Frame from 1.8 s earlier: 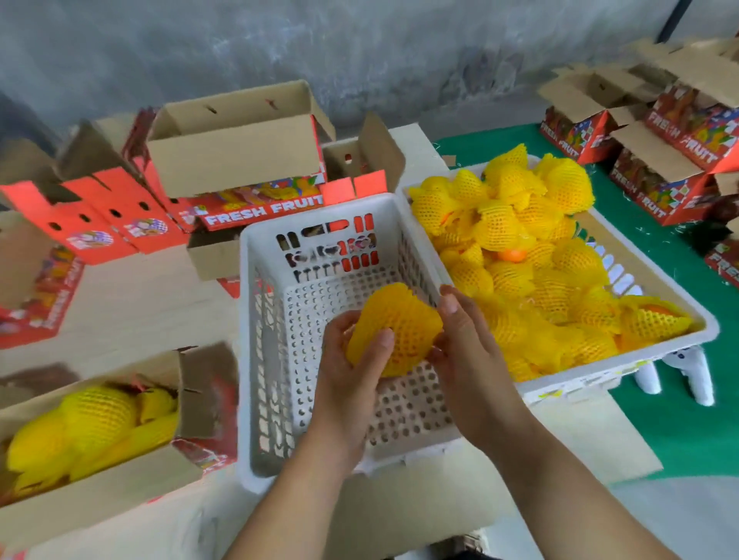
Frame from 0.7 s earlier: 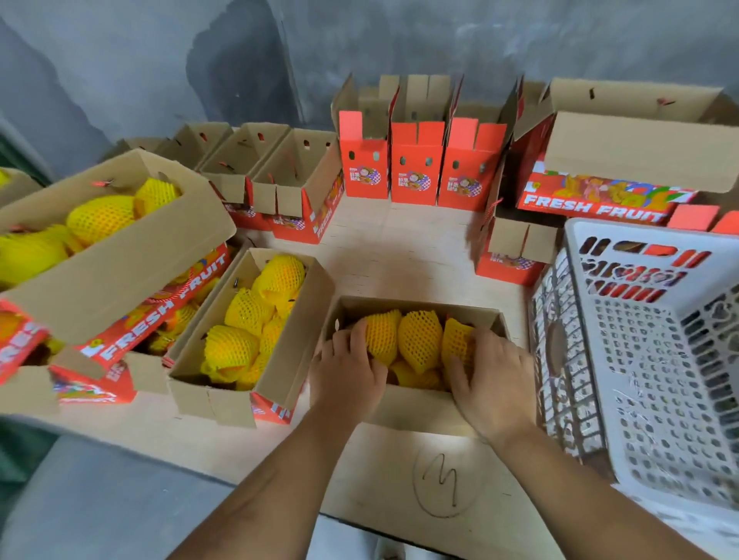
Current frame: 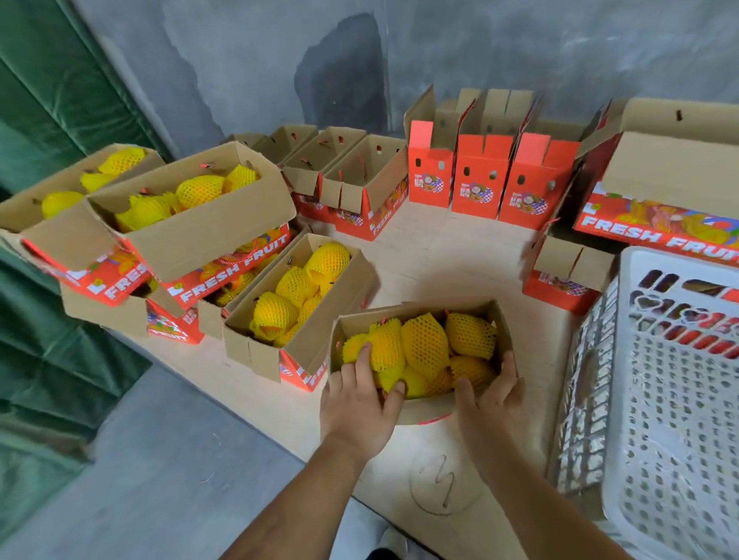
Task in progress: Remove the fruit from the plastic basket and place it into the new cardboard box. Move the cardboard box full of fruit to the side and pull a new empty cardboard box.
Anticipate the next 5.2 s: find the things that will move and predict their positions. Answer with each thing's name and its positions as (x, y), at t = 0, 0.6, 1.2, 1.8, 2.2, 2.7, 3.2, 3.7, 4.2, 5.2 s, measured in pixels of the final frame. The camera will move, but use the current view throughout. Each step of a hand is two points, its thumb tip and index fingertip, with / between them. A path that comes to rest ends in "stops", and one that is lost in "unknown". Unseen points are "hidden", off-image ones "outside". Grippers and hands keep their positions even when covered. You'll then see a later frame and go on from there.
red cardboard fruit box: (421, 360) (424, 349) (431, 354) (453, 355) (368, 251) (324, 261) (292, 250) stops
red cardboard fruit box: (667, 179) (667, 179) (667, 179) (667, 179) (667, 179) (667, 179) (667, 179) (667, 179) (699, 174) (470, 284)
orange in yellow foam net: (471, 335) (462, 323) (462, 317) (460, 284) (329, 154) (291, 195) stops
left hand: (400, 381)/(361, 339) (405, 393)/(382, 328) (355, 307)/(364, 289) (352, 302)/(349, 316) (191, 200)/(190, 219) (194, 227)/(203, 208) (319, 227)/(338, 215) (597, 236)/(631, 235) (707, 157)/outside (450, 306)/(456, 302)
right hand: (461, 378)/(510, 355) (404, 367)/(403, 364) (417, 351)/(459, 353) (430, 370)/(448, 326) (317, 239)/(314, 196) (263, 227)/(293, 200) (327, 243)/(344, 201) (593, 241)/(642, 189) outside (560, 315)/(548, 311)

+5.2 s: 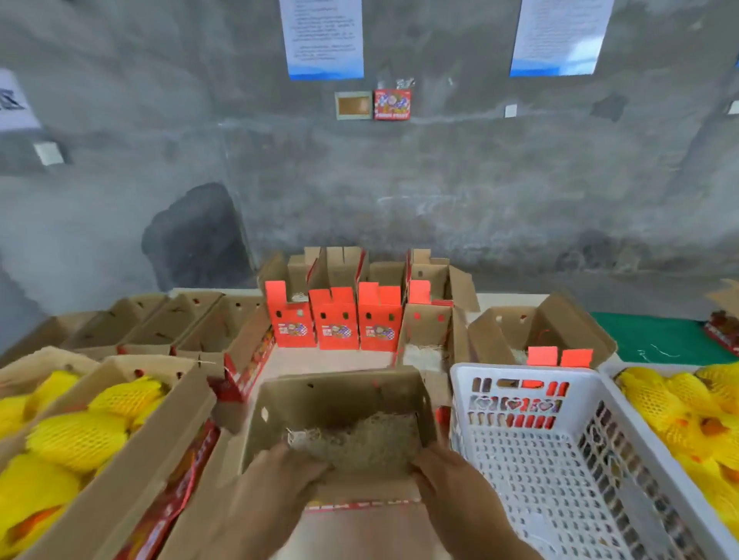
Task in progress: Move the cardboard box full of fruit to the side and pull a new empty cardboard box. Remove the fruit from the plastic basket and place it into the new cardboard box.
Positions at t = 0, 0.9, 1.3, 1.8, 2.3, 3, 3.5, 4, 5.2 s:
red cardboard fruit box: (343, 436) outside (470, 526) stops
orange in yellow foam net: hidden hidden hidden outside outside (691, 490) (510, 502) (304, 527) (455, 539)
orange in yellow foam net: hidden hidden outside outside outside outside (574, 511) (342, 531) hidden
left hand: (319, 487)/(325, 479) outside outside outside outside (726, 481)/(682, 485) (515, 475)/(498, 472) (311, 500)/(312, 509) outside
right hand: (413, 462)/(404, 459) outside outside/(604, 557) outside outside outside (584, 508)/(566, 477) (329, 527)/(351, 516) outside

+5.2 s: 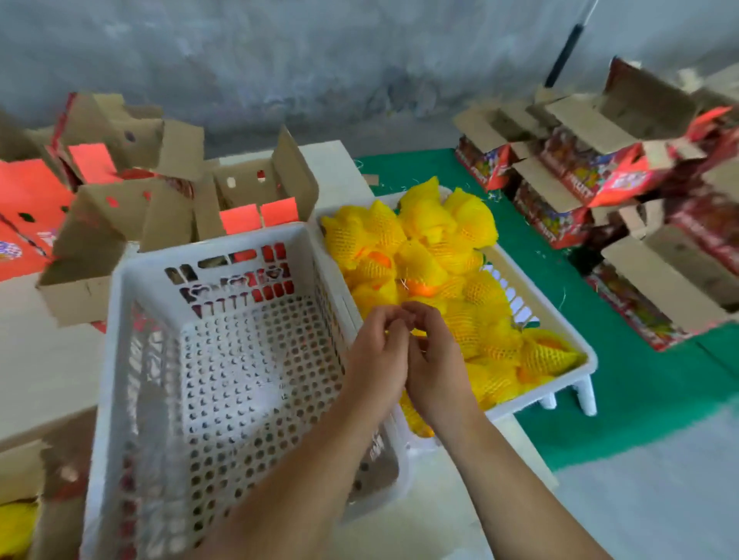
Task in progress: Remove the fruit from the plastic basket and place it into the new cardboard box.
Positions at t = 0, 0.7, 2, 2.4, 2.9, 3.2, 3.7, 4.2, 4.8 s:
orange in yellow foam net: (420, 271) (418, 270) (454, 314) (437, 300) (443, 292) (444, 306) (409, 278) (247, 320) outside
orange in yellow foam net: (427, 222) (427, 222) (427, 222) (427, 222) (427, 222) (427, 222) (417, 216) (333, 288) outside
left hand: (401, 320)/(413, 318) (415, 315)/(403, 282) (427, 302)/(418, 299) (397, 290)/(394, 289) (445, 321)/(438, 312) (453, 340)/(436, 275) (430, 285)/(369, 258) (262, 305)/(261, 300) outside
right hand: (406, 337)/(399, 311) (405, 290)/(424, 262) (445, 280)/(435, 282) (442, 317)/(422, 276) (444, 279)/(433, 287) (445, 285)/(424, 288) (399, 224)/(426, 201) (306, 304)/(335, 252) outside

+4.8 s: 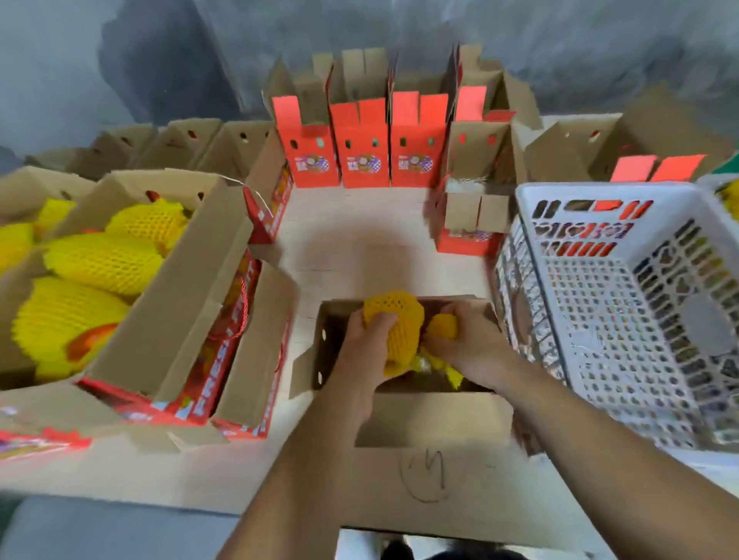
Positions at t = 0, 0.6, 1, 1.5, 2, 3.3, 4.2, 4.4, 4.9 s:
orange in yellow foam net: (393, 329) (412, 341) (383, 360) (350, 382) (350, 382) (350, 382) (350, 382) (350, 382) hidden
orange in yellow foam net: hidden hidden hidden hidden hidden outside outside (616, 306) (391, 320)
orange in yellow foam net: hidden hidden hidden hidden hidden outside outside (709, 300) (436, 321)
left hand: (398, 312)/(387, 303) (375, 309)/(389, 312) (347, 316)/(364, 316) (552, 298)/(564, 293) outside outside outside (651, 303)/(591, 289) (408, 310)/(379, 310)
right hand: (428, 343)/(417, 315) (395, 337)/(391, 322) (351, 384)/(349, 368) (559, 316)/(544, 307) outside outside outside (716, 296)/(713, 250) (437, 291)/(424, 291)

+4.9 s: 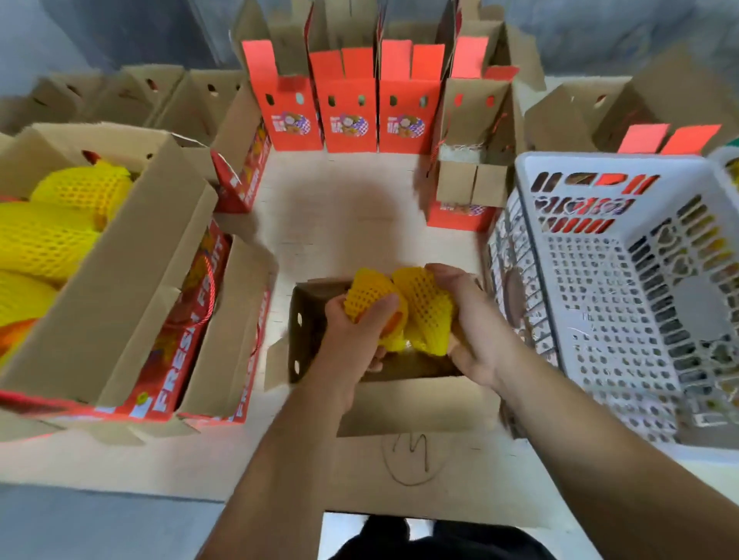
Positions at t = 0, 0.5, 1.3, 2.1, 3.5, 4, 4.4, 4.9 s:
orange in yellow foam net: (375, 306) (339, 310) (377, 337) hidden hidden hidden hidden hidden
orange in yellow foam net: (425, 308) (436, 328) (428, 339) hidden hidden hidden hidden hidden
orange in yellow foam net: hidden hidden hidden hidden outside outside (469, 310) (353, 320)
orange in yellow foam net: outside outside outside outside outside outside (537, 281) (386, 320)
left hand: (394, 296)/(363, 293) (363, 315)/(327, 295) (373, 322)/(380, 307) outside outside outside (498, 335)/(452, 279) (363, 330)/(341, 298)
right hand: (427, 276)/(413, 275) (369, 338)/(353, 323) (438, 364)/(430, 353) outside outside outside (496, 319)/(525, 263) (362, 354)/(395, 326)

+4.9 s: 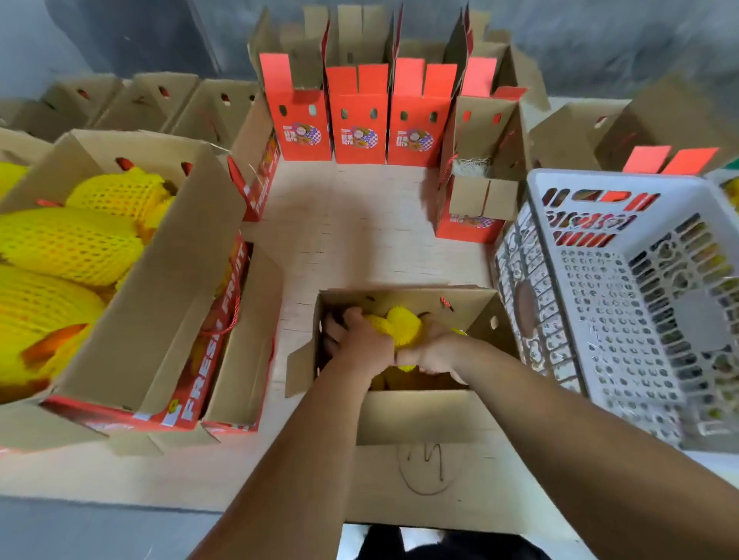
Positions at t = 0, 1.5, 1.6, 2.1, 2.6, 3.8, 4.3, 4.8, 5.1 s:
orange in yellow foam net: hidden outside outside outside outside (400, 300) (370, 323) (392, 347) hidden
orange in yellow foam net: outside outside outside outside outside (525, 297) (442, 332) (465, 301) (411, 345)
left hand: (383, 338)/(359, 307) outside outside outside outside (392, 294)/(391, 287) (360, 298)/(346, 297) (392, 358)/(405, 331) (368, 330)/(371, 313)
right hand: (382, 362)/(411, 335) outside outside outside outside (465, 317)/(483, 272) (447, 364)/(432, 320) (457, 327)/(479, 281) (425, 386)/(410, 320)

